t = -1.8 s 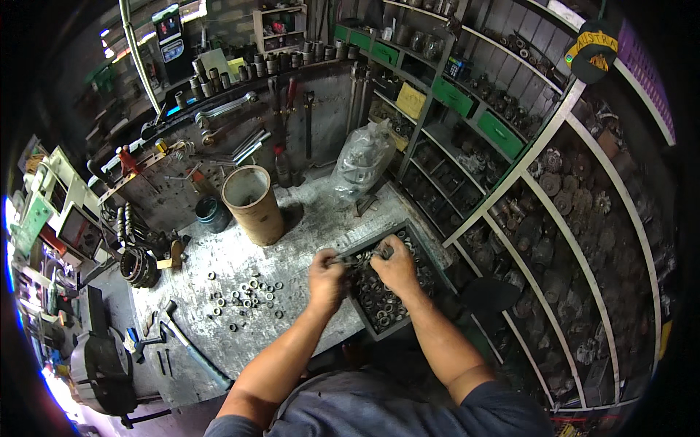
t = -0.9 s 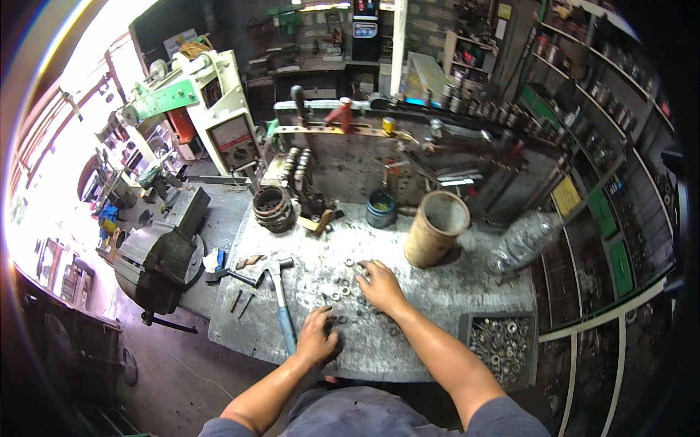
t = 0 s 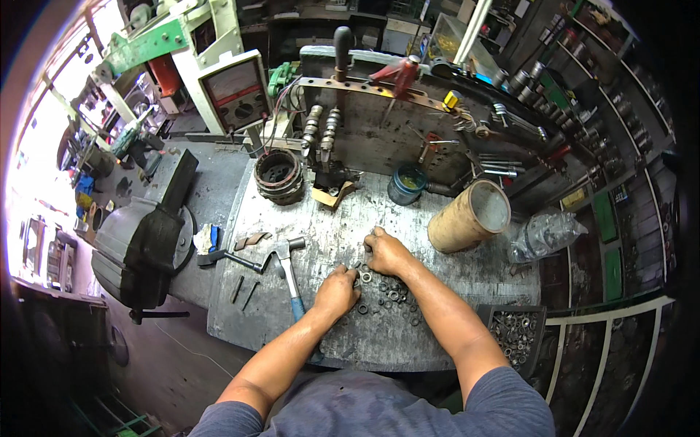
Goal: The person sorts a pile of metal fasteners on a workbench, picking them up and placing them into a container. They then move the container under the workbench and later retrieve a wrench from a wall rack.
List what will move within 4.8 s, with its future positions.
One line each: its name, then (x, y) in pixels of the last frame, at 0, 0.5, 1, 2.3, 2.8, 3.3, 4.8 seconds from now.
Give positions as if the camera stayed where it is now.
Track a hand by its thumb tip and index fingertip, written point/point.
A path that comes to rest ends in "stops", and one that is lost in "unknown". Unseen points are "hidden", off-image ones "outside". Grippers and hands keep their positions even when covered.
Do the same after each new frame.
handful of metal nuts and washers: (383, 293) (363, 295) (352, 316) (339, 313) (348, 311) (359, 307) (390, 304)
left hand: (358, 291)/(353, 278) (366, 314)/(350, 294) (340, 300)/(346, 304) (331, 289)/(338, 297) (347, 293)/(345, 293) (359, 294)/(358, 293) (387, 306)/(391, 300)
right hand: (369, 260)/(368, 249) (367, 275)/(353, 262) (366, 272)/(361, 260) (377, 305)/(391, 269) (366, 302)/(364, 285) (393, 269)/(395, 266) (424, 301)/(426, 295)

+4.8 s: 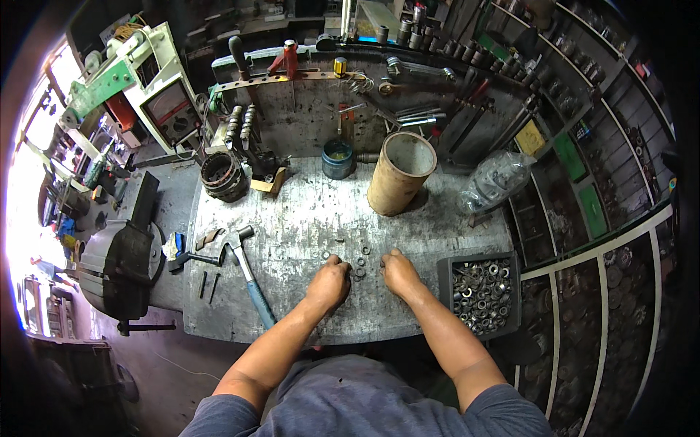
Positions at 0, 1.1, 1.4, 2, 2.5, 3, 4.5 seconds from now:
handful of metal nuts and washers: (343, 275) hidden hidden hidden hidden (331, 294) hidden
left hand: (343, 278)/(345, 272) (327, 256)/(321, 253) (327, 252)/(326, 248) (326, 263)/(317, 260) (330, 274)/(330, 269) (325, 276)/(339, 276) (313, 275)/(314, 273)
right hand: (384, 270)/(385, 263) (369, 249)/(364, 241) (372, 246)/(373, 239) (366, 259)/(370, 251) (363, 264)/(370, 249) (333, 300)/(328, 286) (321, 271)/(331, 264)

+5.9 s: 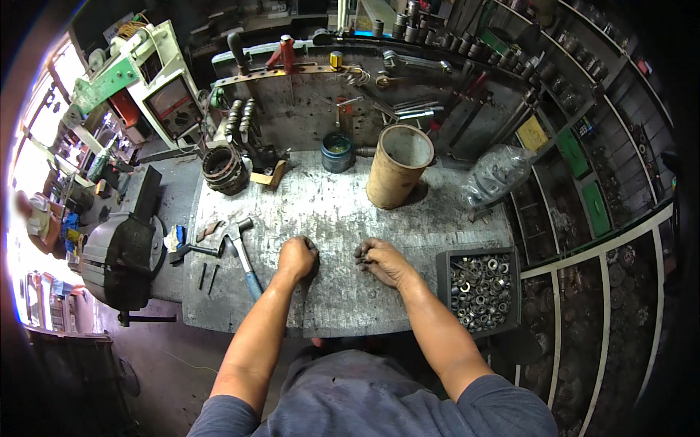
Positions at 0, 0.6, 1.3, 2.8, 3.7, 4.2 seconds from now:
handful of metal nuts and washers: (311, 251) (296, 290) (304, 298) hidden hidden hidden
thin curved metal tool: hidden hidden hidden hidden (387, 83) (376, 62)
left hand: (315, 250)/(308, 250) (299, 278)/(298, 274) (304, 282)/(306, 284) (425, 288)/(428, 274) (293, 294)/(290, 284) (248, 308)/(247, 300)
right hand: (359, 254)/(356, 252) (367, 285)/(367, 277) (372, 294)/(370, 288) (478, 240)/(486, 240) (415, 92)/(419, 75) (382, 64)/(380, 51)

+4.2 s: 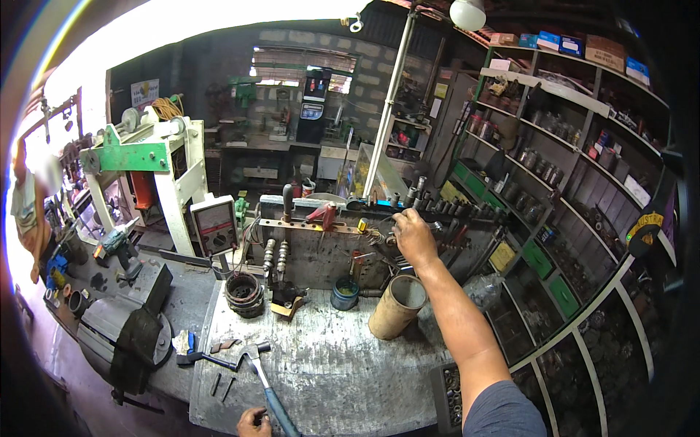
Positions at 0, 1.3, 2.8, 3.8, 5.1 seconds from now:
tan cylindrical container: (397, 307) (397, 307) outside outside (393, 418)
tan cylindrical container with dark rim: hidden hidden outside (366, 406) (359, 406)
left hand: (265, 417)/(263, 410) (305, 407)/(304, 392) outside outside outside
right hand: (395, 228)/(394, 217) (494, 366)/(506, 347) outside (375, 399)/(371, 400) (417, 426)/(411, 422)

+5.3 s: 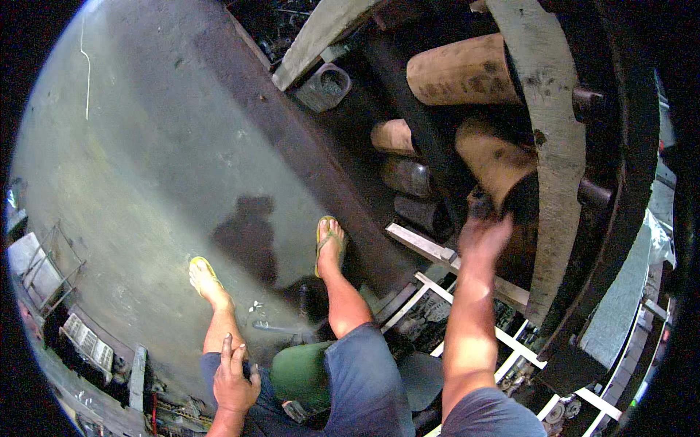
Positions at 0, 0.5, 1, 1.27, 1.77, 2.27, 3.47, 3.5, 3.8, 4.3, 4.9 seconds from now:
dark green-fronted tray of nuts: (601, 309) (601, 309) (601, 309) (601, 309) (601, 309) (601, 309) (596, 316) (595, 311) (588, 293) (587, 299) (569, 287)
tan cylindrical container: (498, 164) (505, 126) hidden hidden hidden hidden hidden hidden hidden hidden hidden
stained tan cylindrical container: (464, 71) (464, 71) (466, 97) (471, 152) hidden hidden hidden hidden hidden hidden hidden
left hand: (252, 371)/(240, 347) (253, 371)/(242, 350) (257, 369)/(243, 348) (254, 366)/(241, 346) (224, 344)/(213, 318) (368, 379)/(351, 334) (543, 324)/(493, 296) (546, 325)/(496, 296) (556, 347)/(521, 310) (551, 340)/(542, 312) (534, 339)/(522, 309)
right hand: (507, 207)/(499, 191) (512, 114)/(517, 112) (476, 133)/(492, 130) (495, 168)/(502, 175) (400, 262)/(416, 237) (568, 351)/(575, 341) (625, 279)/(631, 250) (621, 272)/(623, 244) (585, 246)/(568, 233) (585, 242)/(562, 226) (563, 238)/(541, 208)

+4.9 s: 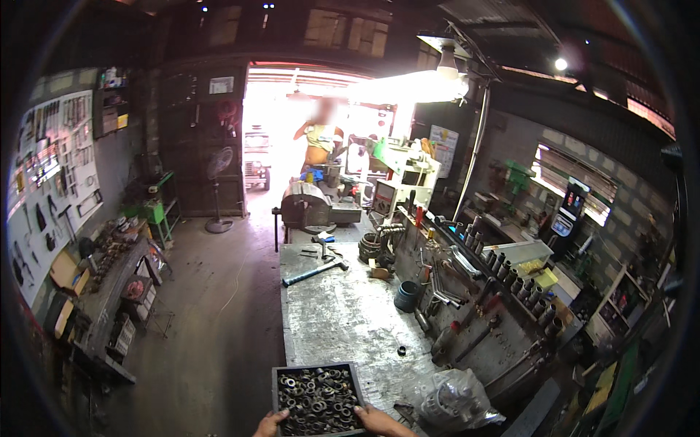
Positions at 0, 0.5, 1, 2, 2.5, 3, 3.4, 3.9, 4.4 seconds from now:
dark green-fronted tray of nuts: (317, 401) (314, 402) (315, 412) (310, 414) (312, 413) (310, 414) (311, 410) (360, 394) (606, 355)
long thin bolt: hidden hidden (363, 414) (370, 413) (346, 414) stops
long thin bolt: hidden hidden hidden hidden (376, 408) hidden hidden hidden (640, 312)
left hand: (286, 410)/(295, 410) (279, 414)/(288, 412) (275, 416)/(285, 418) (270, 415)/(279, 418) (274, 416)/(283, 421) (274, 428)/(277, 425) (267, 419)/(266, 414) (288, 381)/(282, 365) (491, 375)/(475, 350)
right hand: (351, 406)/(360, 406) (340, 413)/(352, 405) (368, 417)/(374, 403) (359, 415)/(364, 410) (373, 417)/(376, 412) (343, 425)/(354, 422) (344, 417)/(344, 413) (415, 421)/(398, 395) unknown

